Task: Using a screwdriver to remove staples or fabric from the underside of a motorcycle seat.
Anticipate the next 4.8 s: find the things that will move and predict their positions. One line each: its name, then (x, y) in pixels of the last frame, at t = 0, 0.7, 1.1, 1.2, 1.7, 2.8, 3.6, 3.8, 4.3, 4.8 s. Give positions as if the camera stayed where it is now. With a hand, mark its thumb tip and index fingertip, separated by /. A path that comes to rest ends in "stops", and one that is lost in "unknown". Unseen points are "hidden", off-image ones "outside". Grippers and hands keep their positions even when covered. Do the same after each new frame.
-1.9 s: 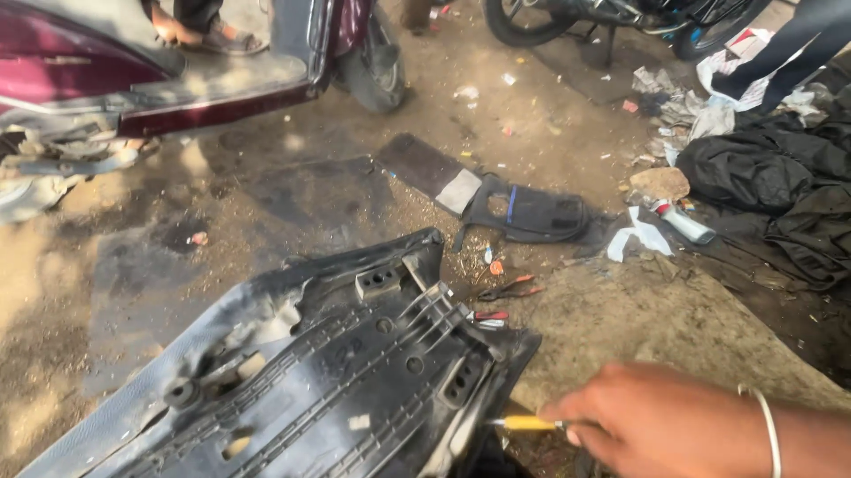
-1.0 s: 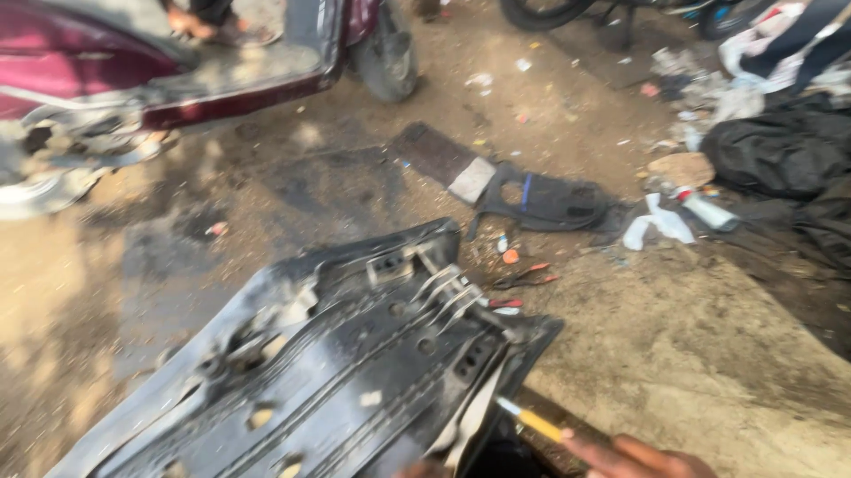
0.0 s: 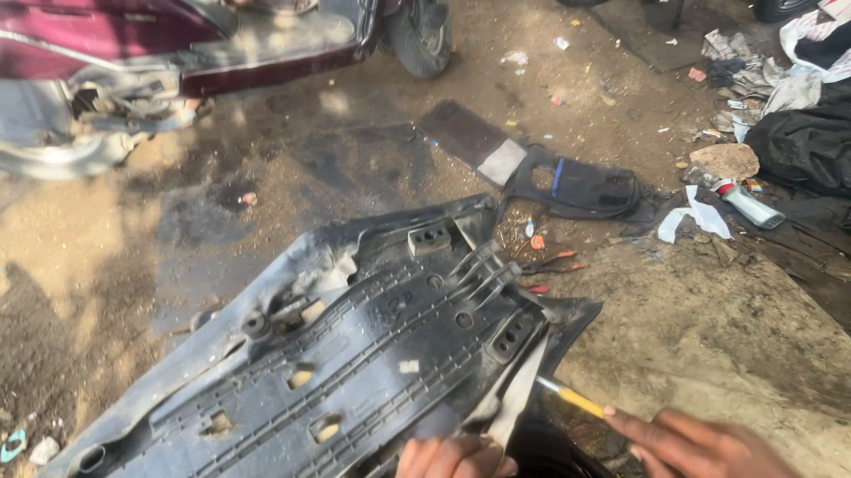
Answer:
yellow and green screwdriver: (584, 404) (561, 398) (562, 391) (565, 395) (552, 429) (509, 412) (540, 404) (536, 402) (503, 414) (613, 366)
black motorcycle seat: (339, 358) (359, 344) (348, 356) (342, 359) (306, 397) (311, 381) (309, 395) (310, 391) (312, 392) (316, 376)
left hand: (516, 453)/(490, 452) (482, 417)/(456, 412) (483, 411)/(470, 407) (478, 410)/(472, 411) (469, 399)/(461, 409) (463, 386)/(460, 388) (468, 389)/(462, 393) (458, 378)/(455, 382) (498, 407)/(476, 416) (429, 422)/(415, 426)
right hand: (639, 453)/(611, 421) (590, 442)/(580, 403) (595, 443)/(581, 397) (599, 443)/(585, 397) (614, 473)/(578, 433) (539, 443)/(534, 415) (591, 432)/(558, 401) (585, 435)/(558, 402) (533, 428)/(528, 412) (661, 407)/(638, 370)

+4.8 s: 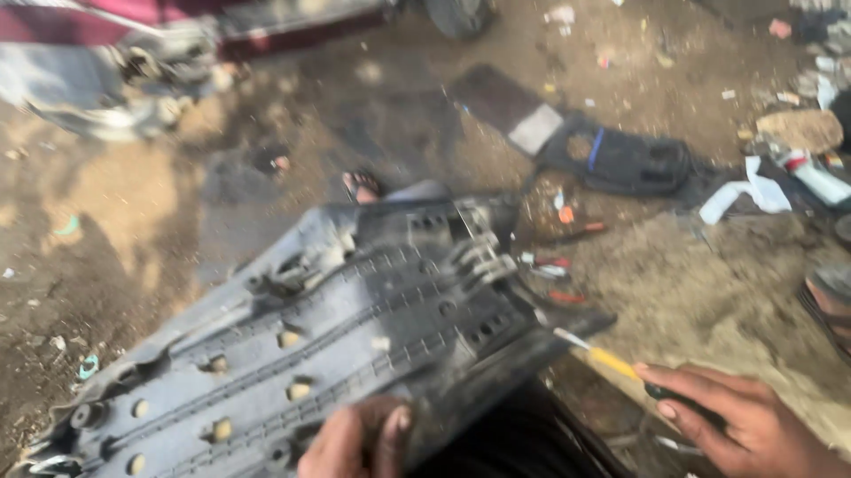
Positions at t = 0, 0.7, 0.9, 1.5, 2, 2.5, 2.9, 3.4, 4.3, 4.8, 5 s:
yellow and green screwdriver: (622, 368) (606, 378) (590, 386) (598, 412) (618, 378) (589, 345) (583, 358) (597, 441) (589, 406) (579, 429) (622, 399)
black motorcycle seat: (299, 358) (319, 360) (313, 352) (317, 349) (309, 357) (312, 343) (304, 348) (316, 339) (293, 342) (309, 353) (305, 356)
left hand: (403, 409)/(392, 412) (496, 400)/(485, 391) (503, 399)/(495, 392) (501, 393)/(485, 386) (514, 387)/(496, 386) (520, 388)/(505, 392) (517, 401)/(506, 403) (508, 403)/(503, 401) (501, 377)/(485, 380) (495, 394)/(480, 396) (496, 424)/(466, 413)
right hand: (672, 417)/(649, 374) (656, 384)/(619, 378) (651, 414)/(613, 396) (659, 467)/(626, 418) (659, 398)/(629, 377) (622, 337)/(606, 341) (623, 359)/(608, 360) outside/(615, 456) (645, 457)/(621, 430) (610, 471)/(602, 437) (650, 456)/(633, 410)

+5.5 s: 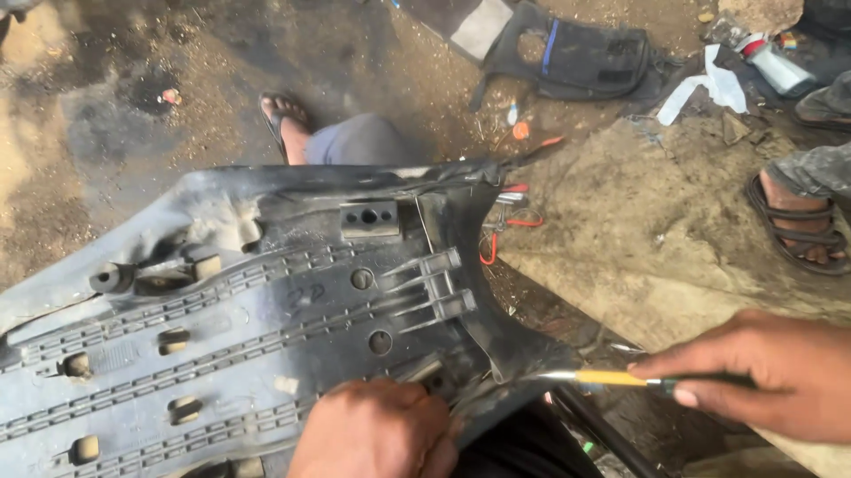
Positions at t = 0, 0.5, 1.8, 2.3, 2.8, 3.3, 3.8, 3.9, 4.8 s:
yellow and green screwdriver: (620, 378) (596, 373) (590, 363) (582, 348) (583, 330) (583, 345) (594, 338) (600, 338) (600, 315)
black motorcycle seat: (233, 345) (224, 336) (243, 333) (229, 345) (209, 340) (205, 382) (215, 348) (214, 350) (207, 341)
left hand: (451, 435)/(429, 430) (462, 443)/(446, 440) (409, 358)/(378, 306) (381, 322)/(357, 273) (393, 332)/(374, 284) (390, 346)/(363, 294) (395, 363)/(390, 319) (397, 360)/(390, 319) (402, 348)/(386, 300)
right hand: (678, 394)/(632, 373) (649, 405)/(615, 386) (653, 405)/(612, 373) (620, 400)/(609, 364) (624, 371)/(591, 330) (605, 382)/(600, 353) (646, 373)/(618, 332) (654, 377)/(625, 335) (654, 336)/(622, 320)

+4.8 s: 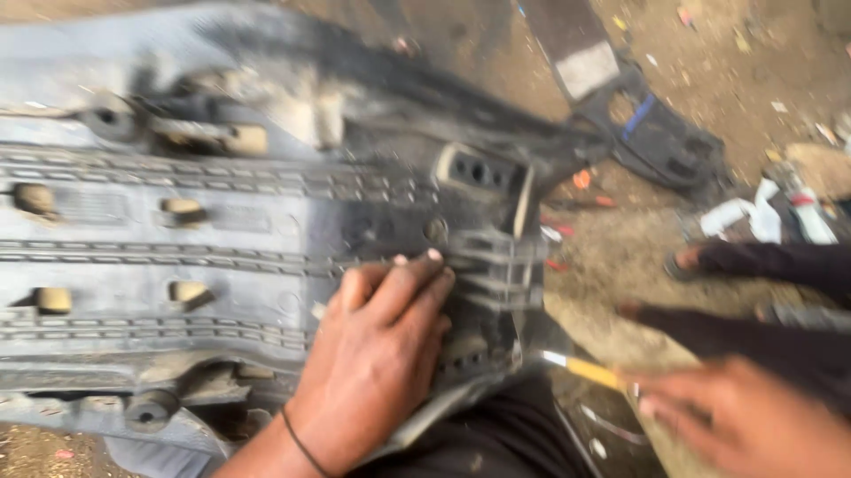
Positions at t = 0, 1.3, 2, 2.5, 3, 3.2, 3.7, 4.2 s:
yellow and green screwdriver: (598, 374) (578, 370) (577, 384) (582, 466) outside outside (579, 453) (604, 474)
black motorcycle seat: (233, 232) (244, 253) (243, 281) (286, 299) (393, 290) (357, 276) (387, 261) (316, 271)
left hand: (439, 331)/(449, 274) (433, 309)/(445, 269) (439, 319)/(437, 273) outside/(414, 394) (547, 464)/(578, 391) (535, 431)/(546, 412) (577, 365)/(560, 359) (553, 362)/(550, 353)
right hand: (646, 414)/(617, 387) (607, 397)/(597, 367) (575, 420)/(586, 384) outside/(602, 456) outside outside outside/(596, 462) outside/(619, 472)

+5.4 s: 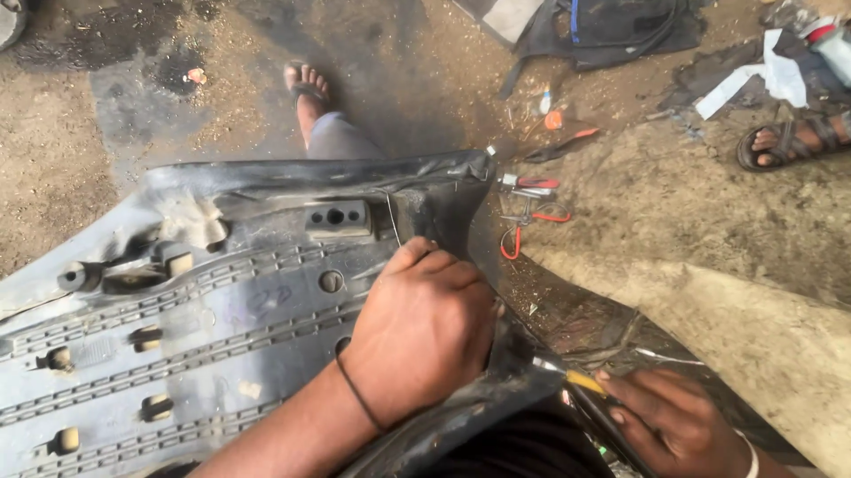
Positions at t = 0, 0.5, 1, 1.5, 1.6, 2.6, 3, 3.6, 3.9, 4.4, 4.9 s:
yellow and green screwdriver: (588, 382) (583, 379) (594, 278) (543, 303) (602, 258) (486, 205) (496, 260) (708, 260) (535, 355) (497, 376) (490, 379)
black motorcycle seat: (219, 339) (226, 352) (229, 307) (194, 282) (204, 268) (337, 244) (343, 267) (353, 308) (354, 314) (343, 333) (337, 358)
left hand: (489, 314)/(474, 315) (494, 327)/(478, 318) (499, 383)/(468, 338) (485, 339)/(491, 306) (494, 350)/(494, 325) (457, 339)/(476, 334) (416, 340)/(438, 336) (297, 455)/(301, 376) (329, 441)/(289, 392) (320, 475)/(317, 444) outside/(303, 467)
right hand: (615, 413)/(598, 372) (589, 401)/(579, 360) (590, 312)/(582, 298) (529, 324)/(530, 302) (572, 281)/(574, 264) (531, 237)/(538, 196) (542, 286)/(542, 236) (699, 343)/(694, 273) (581, 398)/(546, 348) (547, 404)/(512, 361) unknown

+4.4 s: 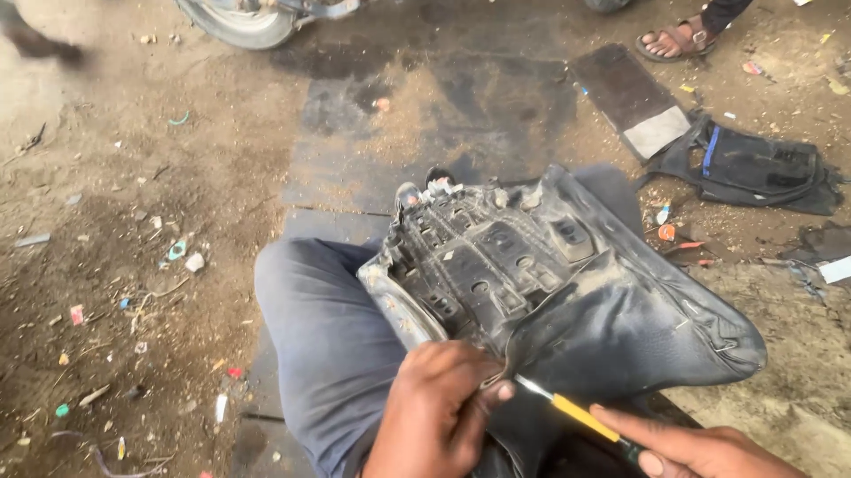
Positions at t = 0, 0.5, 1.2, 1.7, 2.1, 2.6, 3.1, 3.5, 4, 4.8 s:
yellow and green screwdriver: (592, 422) (583, 423) (572, 425) (592, 430) (588, 415) (576, 413) (574, 414) (592, 415) (627, 451) (676, 431)
black motorcycle seat: (548, 303) (549, 313) (553, 319) (541, 310) (544, 301) (535, 304) (542, 327) (541, 339) (514, 332) (522, 351)
left hand: (504, 392)/(500, 373) (496, 380)/(494, 381) (484, 377)/(488, 391) (496, 388)/(478, 373) (489, 372)/(465, 377) (515, 386)/(509, 377) (513, 362)/(498, 379) (499, 367)/(487, 368) (555, 389)/(540, 373) (497, 457)/(518, 409)

